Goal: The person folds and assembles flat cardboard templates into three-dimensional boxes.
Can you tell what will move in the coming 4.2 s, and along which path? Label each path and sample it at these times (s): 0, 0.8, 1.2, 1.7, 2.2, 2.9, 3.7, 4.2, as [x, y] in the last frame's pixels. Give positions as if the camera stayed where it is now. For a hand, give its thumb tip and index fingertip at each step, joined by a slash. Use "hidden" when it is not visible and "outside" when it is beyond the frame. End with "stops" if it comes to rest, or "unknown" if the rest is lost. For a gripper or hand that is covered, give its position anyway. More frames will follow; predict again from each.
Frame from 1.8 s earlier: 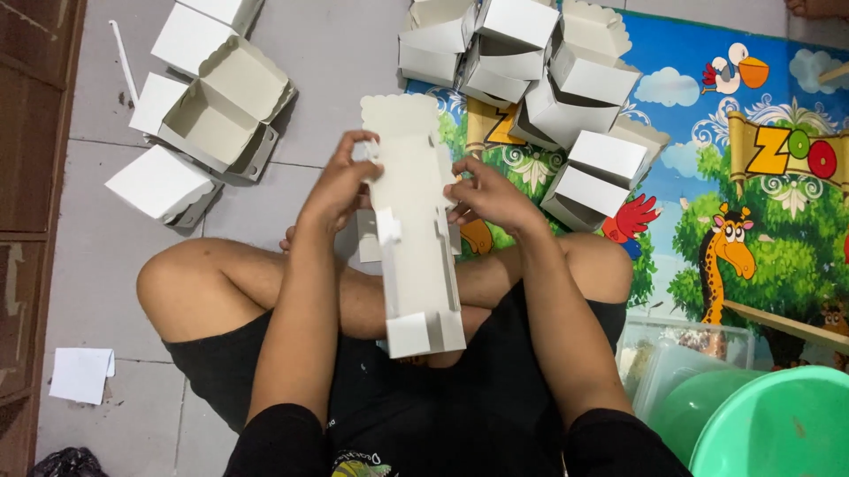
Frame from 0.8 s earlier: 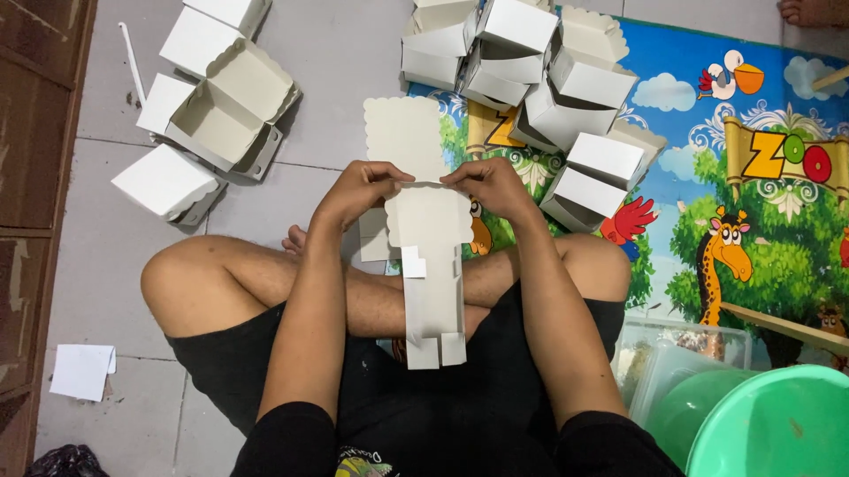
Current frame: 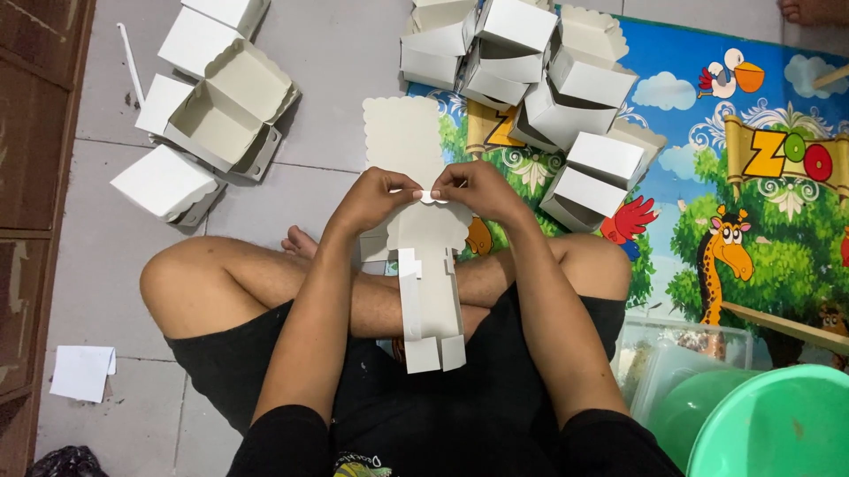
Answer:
left hand: [411, 198]/[421, 195] [414, 199]/[416, 191] [410, 195]/[415, 187] [410, 191]/[409, 177] [409, 194]/[409, 181] [419, 194]/[423, 195] [414, 183]/[415, 185] [398, 179]/[400, 186]
right hand: [436, 195]/[435, 192] [437, 196]/[437, 196] [437, 195]/[438, 197] [440, 191]/[440, 193] [438, 195]/[439, 196] [428, 195]/[429, 198] [441, 178]/[437, 185] [449, 180]/[437, 172]

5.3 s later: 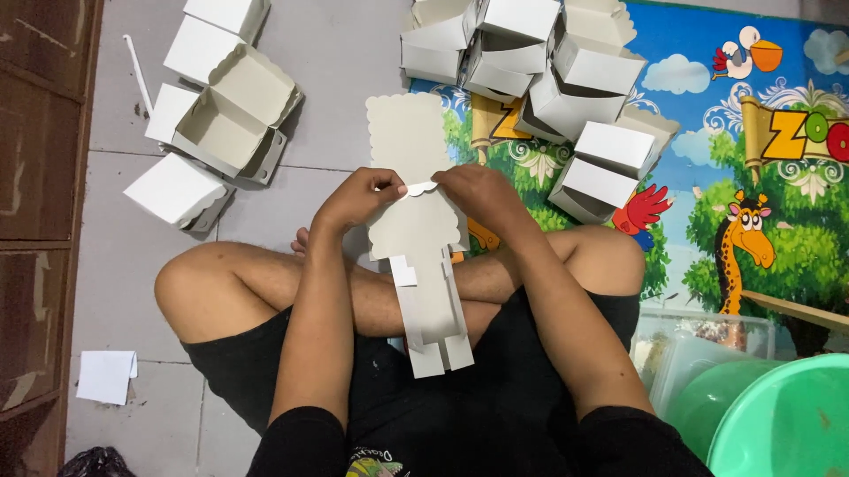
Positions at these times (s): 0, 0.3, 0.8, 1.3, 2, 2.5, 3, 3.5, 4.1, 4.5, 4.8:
white scalloped cardboard box template: [424, 268] [421, 269] [418, 277] [421, 276] [428, 277] [420, 273] [410, 265] stops
left hand: [400, 192]/[402, 199] [415, 195]/[417, 188] [399, 200]/[406, 198] [401, 164]/[401, 182] [396, 205]/[397, 197] [391, 204]/[405, 195] [393, 176]/[406, 179] [410, 189]/[410, 181] [414, 191]/[410, 175] [417, 194]/[413, 193] [417, 196]/[414, 189]
right hand: [447, 182]/[432, 174] [441, 183]/[432, 182] [437, 190]/[428, 186] [436, 194]/[431, 189] [436, 198]/[434, 196] [433, 192]/[428, 201] [434, 188]/[430, 190] [433, 186]/[429, 184] [433, 183]/[430, 188] [424, 193]/[423, 192] [426, 192]/[424, 190]

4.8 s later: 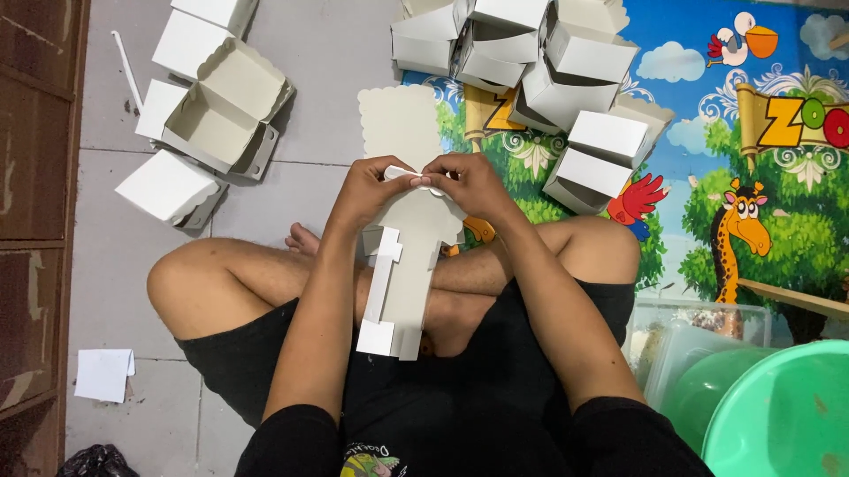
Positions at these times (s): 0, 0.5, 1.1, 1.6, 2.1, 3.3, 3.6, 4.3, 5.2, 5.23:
white scalloped cardboard box template: [409, 256] [410, 253] [410, 253] [413, 253] [427, 253] [434, 254] [435, 261] [428, 272] [423, 248] [423, 245]
left hand: [416, 185]/[413, 178] [409, 183]/[406, 171] [409, 179]/[406, 168] [405, 176]/[403, 168] [410, 177]/[407, 174] [427, 179]/[423, 182] [429, 178]/[426, 179] [416, 188]/[407, 188] [406, 166]/[400, 169] [407, 165]/[401, 167]
right hand: [425, 180]/[423, 179] [431, 191]/[429, 174] [427, 185]/[429, 174] [430, 175]/[429, 171] [437, 174]/[434, 171] [437, 174]/[434, 173] [447, 173]/[444, 170] [422, 189]/[422, 189] [431, 163]/[427, 164] [431, 162]/[428, 162]

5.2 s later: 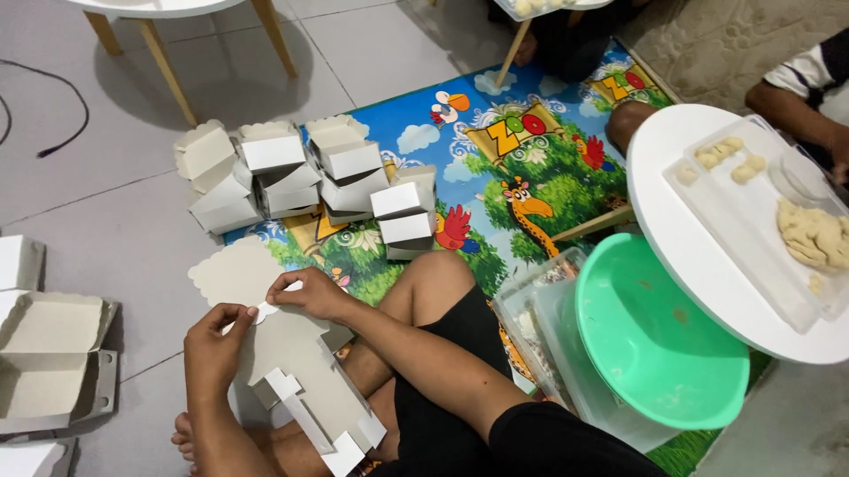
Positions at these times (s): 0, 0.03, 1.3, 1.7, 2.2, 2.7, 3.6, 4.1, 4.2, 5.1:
white scalloped cardboard box template: [302, 375] [301, 373] [267, 341] [268, 339] [267, 345] [256, 325] [279, 331] [271, 334] [261, 327] [242, 315]
left hand: [253, 314]/[248, 319] [252, 312]/[249, 317] [194, 289]/[203, 298] [222, 294]/[221, 295] [235, 293]/[228, 289] [180, 296]/[188, 295] [218, 315]/[221, 308] [226, 316]/[231, 314] [219, 311]/[223, 308] [230, 299]/[230, 296]
right hand: [274, 301]/[272, 302] [274, 300]/[272, 301] [263, 266]/[268, 271] [262, 266]/[267, 268] [260, 262]/[257, 265] [246, 311]/[261, 270] [260, 290]/[252, 281] [261, 296]/[249, 294] [260, 282]/[242, 274] [237, 293]/[237, 297]

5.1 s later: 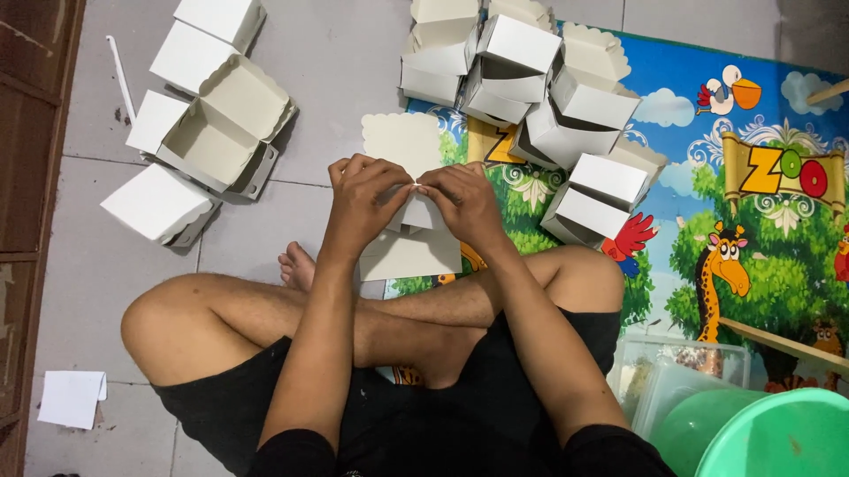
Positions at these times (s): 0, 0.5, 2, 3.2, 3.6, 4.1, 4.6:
white scalloped cardboard box template: [415, 209] [414, 206] [400, 190] [408, 168] [412, 187] [423, 248] [415, 198]
left hand: [412, 188]/[414, 185] [405, 180]/[407, 179] [370, 178]/[348, 142] [383, 185]/[372, 159] [380, 195]/[380, 180] [354, 211]/[401, 199] [383, 183]/[385, 180]
right hand: [422, 186]/[420, 190] [427, 182]/[424, 185] [413, 179]/[470, 118] [438, 179]/[464, 144] [436, 185]/[442, 174] [453, 195]/[444, 191] [484, 140]/[497, 118]

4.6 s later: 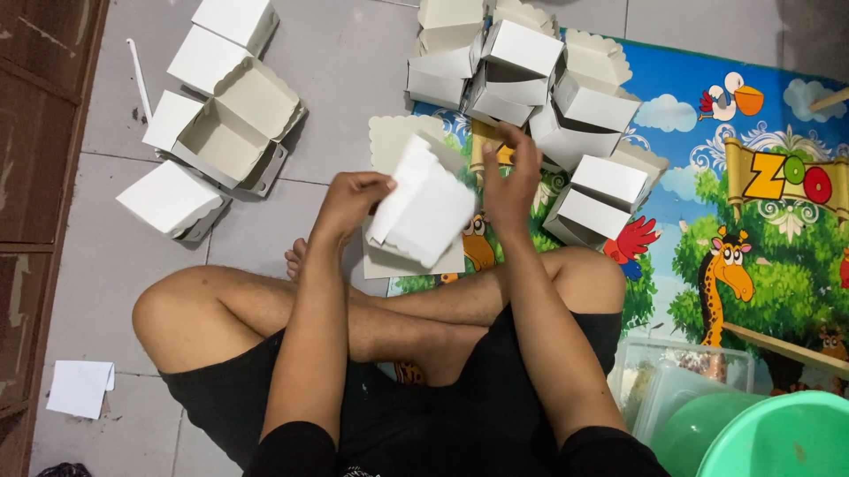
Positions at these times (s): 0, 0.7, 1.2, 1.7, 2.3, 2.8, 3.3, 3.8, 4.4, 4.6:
white scalloped cardboard box template: [422, 201] [422, 168] [429, 195] [412, 187] [401, 172] [412, 168] [417, 166] [411, 169] [424, 158] [424, 155]
left hand: [390, 187]/[392, 184] [380, 170]/[383, 150] [393, 177]/[398, 168] [365, 161]/[373, 174] [348, 153]/[359, 176] [369, 159]/[374, 177] [372, 168]/[374, 172] [365, 162]/[368, 162] [379, 170]/[381, 177] [379, 166]/[386, 175]
right hand: [489, 144]/[502, 123] [446, 167]/[470, 159] [450, 169]/[447, 135] [455, 161]/[457, 151] [436, 183]/[446, 164] [458, 166]/[460, 162] [461, 165]/[463, 160] [459, 169]/[459, 164] [467, 160]/[469, 154] [470, 158]/[470, 150]

